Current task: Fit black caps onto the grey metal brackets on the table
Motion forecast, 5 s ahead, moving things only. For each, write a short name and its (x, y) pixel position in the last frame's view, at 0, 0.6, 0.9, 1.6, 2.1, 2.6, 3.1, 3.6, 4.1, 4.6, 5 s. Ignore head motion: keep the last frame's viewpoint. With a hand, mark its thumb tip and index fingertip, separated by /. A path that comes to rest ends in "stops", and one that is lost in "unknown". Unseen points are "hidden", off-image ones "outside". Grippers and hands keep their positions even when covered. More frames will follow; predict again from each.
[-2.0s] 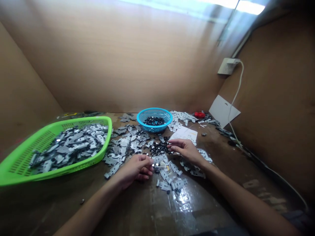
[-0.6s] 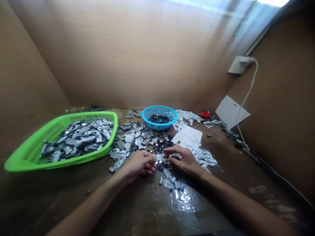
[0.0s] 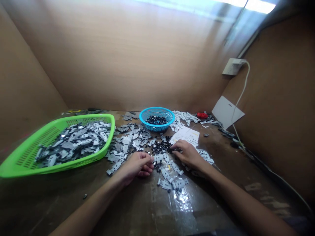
grey metal cover plate: hidden hidden hidden hidden hidden hidden hidden hidden (178, 147) (173, 147) (165, 156)
right hand: (175, 152)/(171, 149) (171, 152)/(169, 150) (173, 151)/(171, 150) (174, 149)/(172, 150) (166, 157)/(164, 157) (162, 165)/(158, 163) (180, 154)/(176, 153) (189, 149)/(188, 147) (185, 147)/(179, 141) (180, 144)/(178, 143) (173, 151)/(173, 151)

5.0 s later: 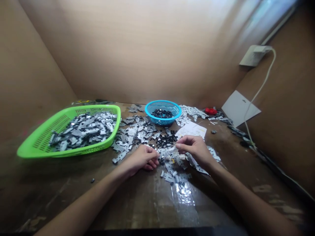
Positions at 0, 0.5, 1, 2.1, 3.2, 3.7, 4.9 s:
grey metal bracket: (162, 154) (163, 155) (163, 154) (164, 155) (165, 161) (165, 162) (166, 157)
grey metal cover plate: (170, 149) (167, 152) (166, 152) (165, 153) (166, 160) (166, 161) (167, 157)
left hand: (161, 155)/(159, 160) (162, 156)/(159, 161) (160, 155)/(159, 159) (163, 153)/(158, 156) (165, 161)/(163, 167) (166, 161)/(164, 167) (166, 157)/(165, 162)
right hand: (178, 146)/(178, 146) (173, 148)/(174, 149) (172, 148)/(172, 149) (172, 150)/(172, 151) (169, 155)/(169, 160) (168, 157)/(168, 162) (170, 155)/(172, 161)

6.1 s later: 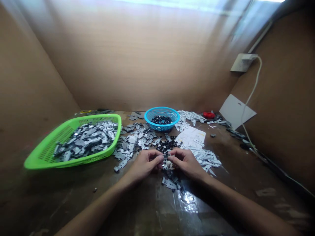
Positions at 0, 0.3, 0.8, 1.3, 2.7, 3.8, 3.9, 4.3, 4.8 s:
left hand: (165, 157)/(166, 159) (114, 129)/(129, 126) (142, 148)/(146, 141) (168, 166)/(171, 159) (164, 163)/(162, 161) (163, 161)/(161, 160) (163, 161)/(161, 160) (164, 158)/(162, 161) (164, 159)/(161, 165)
right hand: (172, 157)/(169, 156) (174, 152)/(172, 145) (175, 154)/(171, 148) (171, 159)/(167, 148) (184, 146)/(180, 138) (175, 158)/(170, 150) (177, 151)/(174, 151) (176, 152)/(181, 160) (187, 140)/(186, 139)

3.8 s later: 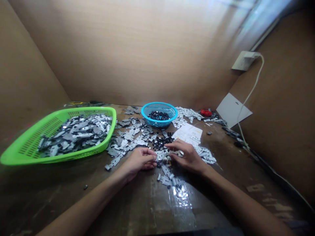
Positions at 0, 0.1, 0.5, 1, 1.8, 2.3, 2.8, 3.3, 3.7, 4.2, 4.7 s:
left hand: (159, 158)/(156, 157) (159, 158)/(157, 157) (160, 154)/(158, 158) (160, 156)/(156, 161) (159, 157)/(157, 163) (159, 159)/(158, 165) (159, 159)/(157, 165) (157, 157)/(157, 163) stops
right hand: (171, 155)/(167, 147) (173, 148)/(171, 148) (172, 149)/(176, 157) (184, 136)/(183, 136) (176, 148)/(174, 146) (162, 162)/(161, 159) (163, 159)/(162, 155) (163, 164)/(160, 160) (186, 139)/(182, 138) (191, 141)/(189, 141) (182, 141)/(179, 138)

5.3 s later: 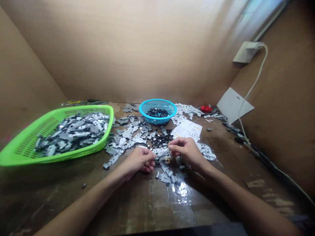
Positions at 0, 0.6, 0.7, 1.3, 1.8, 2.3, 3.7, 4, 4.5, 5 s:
grey metal bracket: hidden hidden hidden hidden hidden hidden (160, 155) (165, 157) (151, 197) (161, 165)
left hand: (157, 156)/(155, 161) (158, 155)/(155, 160) (158, 155)/(155, 161) (157, 153)/(155, 159) (157, 153)/(155, 159) (158, 153)/(157, 157) (159, 170)/(167, 170) (162, 161)/(164, 146) (150, 198)/(154, 192) (160, 165)/(159, 163)
right hand: (171, 147)/(169, 147) (168, 148)/(168, 148) (168, 148)/(168, 148) (169, 149)/(168, 147) (169, 150)/(170, 156) (166, 149)/(167, 155) (166, 151)/(160, 147) (169, 156)/(162, 149) (181, 137)/(177, 134) (178, 139)/(177, 139)

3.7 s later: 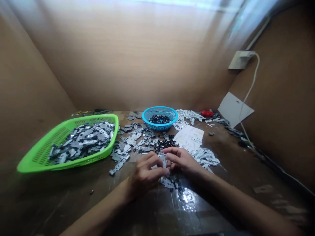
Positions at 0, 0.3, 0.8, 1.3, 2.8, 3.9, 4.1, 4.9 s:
grey metal bracket: (163, 161) (168, 162) (156, 201) (164, 170) (165, 162) stops
left hand: (163, 175)/(170, 175) (164, 166)/(166, 152) (155, 201)/(158, 196) (163, 170)/(162, 168) (162, 165)/(161, 164) (161, 162)/(160, 163) (161, 160)/(160, 159) (160, 161)/(159, 166)
right hand: (168, 156)/(163, 153) (171, 161)/(165, 154) (183, 142)/(179, 139) (181, 145)/(179, 145) (174, 157)/(172, 155) (173, 154)/(174, 159) (172, 153)/(175, 160) (177, 150)/(175, 149)

